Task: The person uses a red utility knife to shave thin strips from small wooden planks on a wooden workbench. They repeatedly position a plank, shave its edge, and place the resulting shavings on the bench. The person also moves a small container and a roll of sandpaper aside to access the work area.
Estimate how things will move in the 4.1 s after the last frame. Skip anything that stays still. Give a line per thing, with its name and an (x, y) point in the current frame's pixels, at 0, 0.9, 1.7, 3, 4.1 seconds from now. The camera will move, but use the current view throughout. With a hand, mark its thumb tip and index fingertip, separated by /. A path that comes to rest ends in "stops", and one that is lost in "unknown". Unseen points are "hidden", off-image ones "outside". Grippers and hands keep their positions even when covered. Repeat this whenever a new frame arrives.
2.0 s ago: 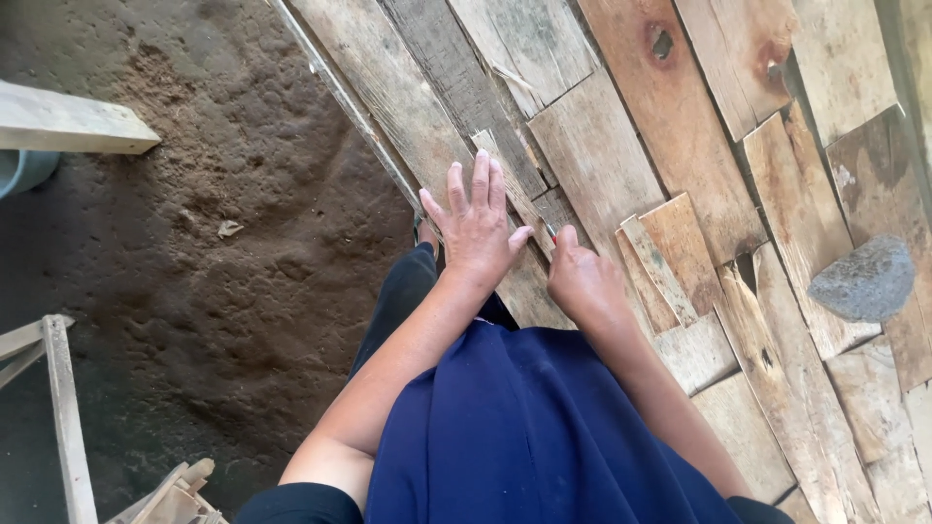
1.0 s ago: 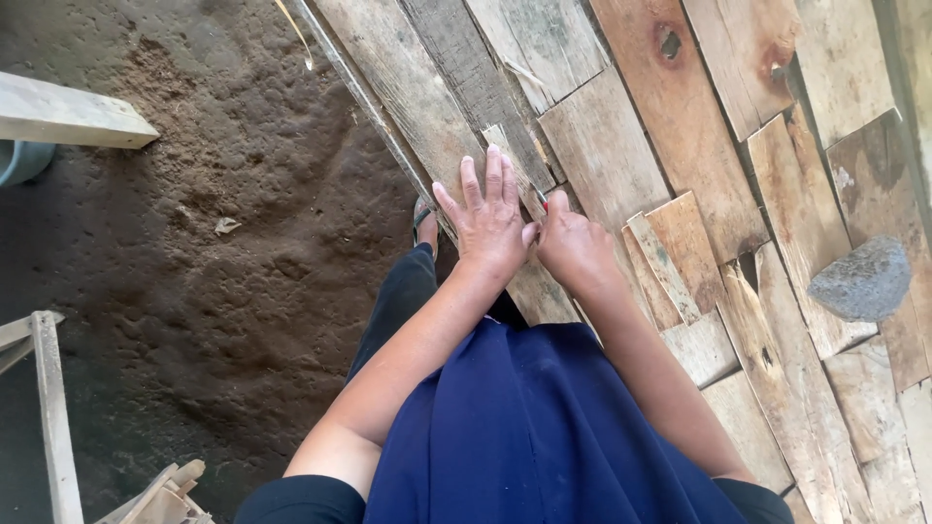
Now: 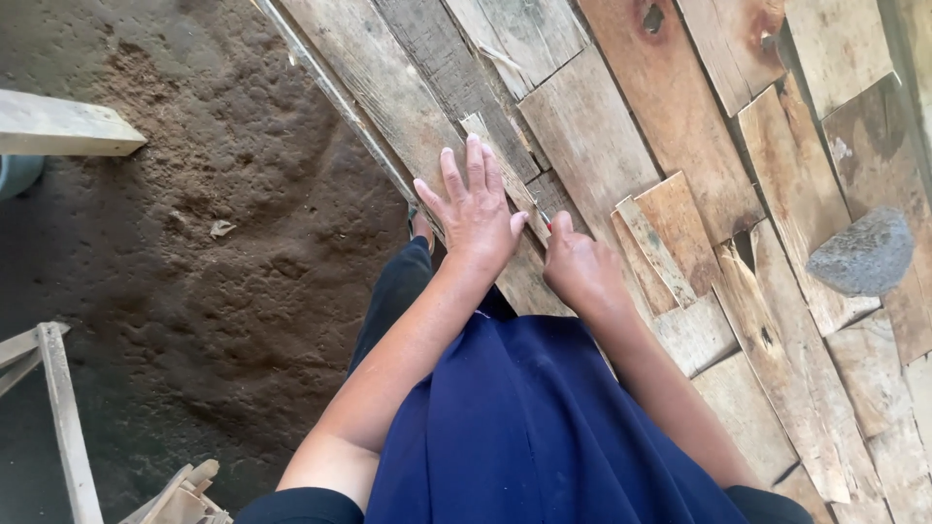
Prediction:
red utility knife: (548, 223) (565, 249) (572, 267) (588, 296) (576, 270)
tapered thin wood strip: (504, 170) (507, 176) (511, 181) (515, 187) (497, 141)
pale square-ended wood strip: hidden hidden hidden (662, 393) (651, 369)
left hand: (523, 222)/(483, 152) (532, 231)/(483, 151) (542, 239)/(484, 152) (553, 235)/(483, 143) (549, 224)/(498, 141)
right hand: (552, 241)/(559, 245) (568, 265)/(572, 267) (572, 283)/(578, 284) (592, 313)/(597, 312) (574, 282)/(575, 285)

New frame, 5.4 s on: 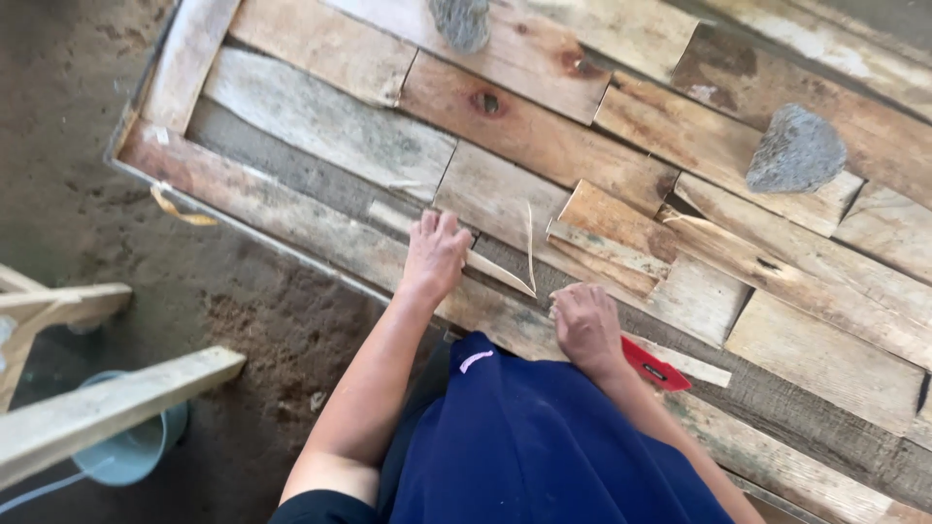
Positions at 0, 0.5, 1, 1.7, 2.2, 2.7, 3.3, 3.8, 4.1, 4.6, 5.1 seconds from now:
tapered thin wood strip: (454, 250) (500, 128) (575, 71) outside outside outside outside outside outside outside outside
left hand: (460, 264)/(459, 248) (506, 158)/(496, 150) (606, 100)/(599, 106) (572, 0)/outside outside outside outside outside outside stops
right hand: (556, 311)/(559, 301) (572, 229)/(579, 215) (623, 132)/(638, 115) (673, 18)/(680, 4) (713, 31)/(717, 12) (716, 38)/(717, 25) (699, 27)/(693, 29) (661, 21)/(667, 16) outside/(677, 3) (684, 52)/(691, 44) (702, 49)/(712, 39)

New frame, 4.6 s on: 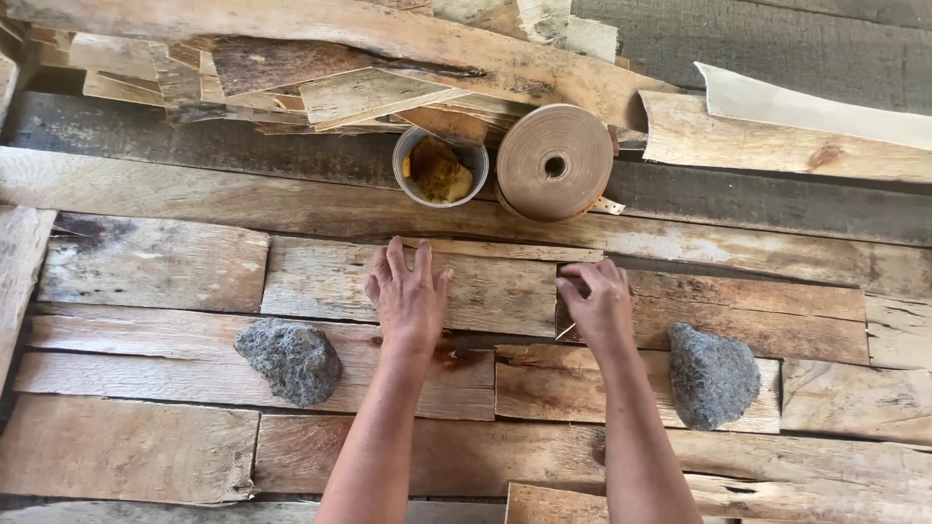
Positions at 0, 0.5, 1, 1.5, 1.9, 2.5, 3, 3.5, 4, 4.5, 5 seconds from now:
left hand: (447, 275)/(423, 248) (444, 275)/(422, 247) (445, 275)/(421, 247) (421, 278)/(418, 251) (418, 284)/(418, 255) (419, 277)/(406, 244) (417, 276)/(397, 236) (417, 276)/(392, 233) (418, 275)/(398, 242) stops
right hand: (562, 285)/(566, 275) (578, 276)/(583, 268) (593, 268)/(602, 254) (586, 270)/(597, 255) (583, 270)/(592, 255) (585, 271)/(581, 257) (573, 275)/(579, 261) (575, 277)/(583, 255) (557, 273)/(565, 252) (587, 269)/(583, 250) (585, 267)/(589, 256)

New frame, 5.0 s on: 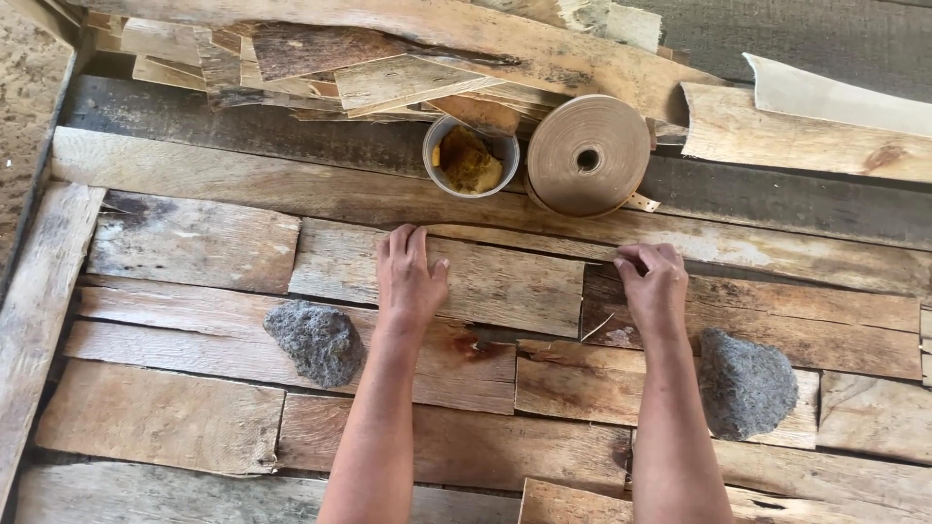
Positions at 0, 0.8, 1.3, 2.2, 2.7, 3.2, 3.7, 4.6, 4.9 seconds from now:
left hand: (443, 266)/(424, 230) (474, 274)/(445, 235) (480, 278)/(461, 237) (478, 278)/(464, 239) (479, 280)/(463, 241) (480, 278)/(465, 238) (477, 272)/(461, 230) (480, 279)/(470, 238) (480, 277)/(470, 238)
right hand: (615, 265)/(620, 254) (613, 267)/(616, 252) (608, 265)/(611, 253) (597, 280)/(604, 261) (601, 278)/(610, 264) (598, 274)/(615, 258) (583, 286)/(617, 260) (582, 282)/(609, 256) (597, 283)/(611, 257)

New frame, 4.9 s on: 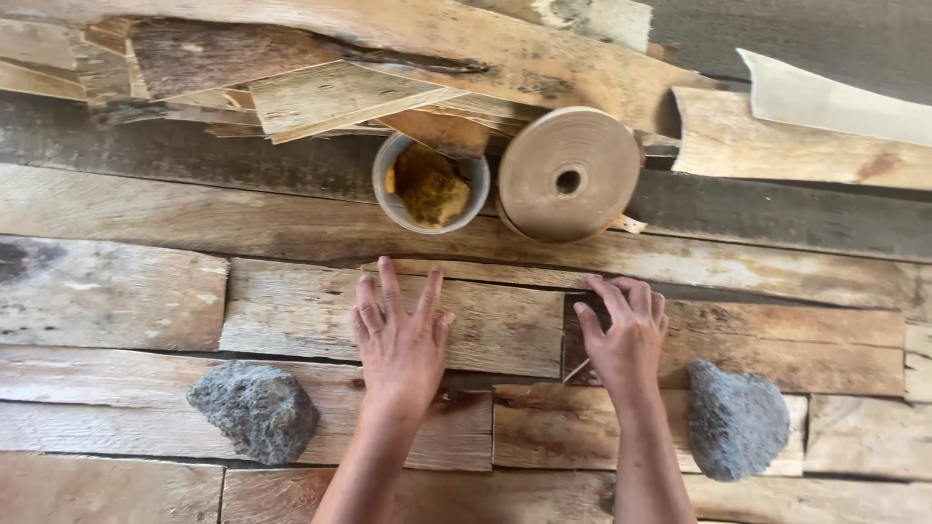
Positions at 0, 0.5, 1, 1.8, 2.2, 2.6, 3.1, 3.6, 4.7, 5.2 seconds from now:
left hand: (448, 315)/(435, 268) (448, 317)/(436, 271) (515, 465)/(514, 418) outside outside outside outside outside outside outside
right hand: (578, 310)/(592, 282) (584, 371)/(593, 336) (650, 452)/(657, 429) outside outside outside outside outside outside outside

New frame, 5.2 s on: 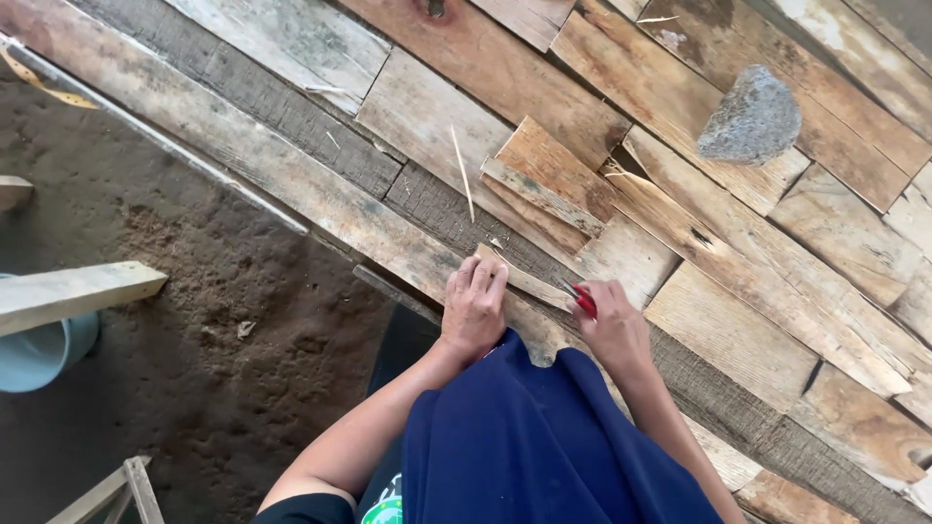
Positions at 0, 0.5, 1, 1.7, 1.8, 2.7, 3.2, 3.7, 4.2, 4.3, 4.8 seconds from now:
red utility knife: (584, 301) (551, 288) (590, 292) (606, 316) (595, 314) (558, 303) (564, 311) (867, 119) (798, 66) (794, 67) (878, 82)
pale square-ended wood strip: (553, 295) (566, 299) (527, 215) (554, 300) (552, 300) (545, 297) (568, 309) (823, 88) (792, 43) (789, 44) (795, 27)
left hand: (498, 290)/(505, 268) (497, 282)/(515, 254) (545, 294)/(542, 282) (519, 305)/(518, 277) (519, 304)/(514, 271) (498, 271)/(497, 255) (509, 268)/(508, 269) (744, 35)/outside (708, 55)/(755, 13) (710, 54)/(754, 11) (717, 55)/(765, 26)
right hand: (572, 308)/(580, 290) (547, 301)/(554, 284) (560, 289)/(572, 266) (593, 327)/(597, 311) (575, 323)/(582, 300) (556, 320)/(568, 302) (574, 324)/(575, 313) (848, 124)/(872, 107) (783, 77)/(791, 62) (781, 76)/(789, 61) (890, 45)/(872, 67)

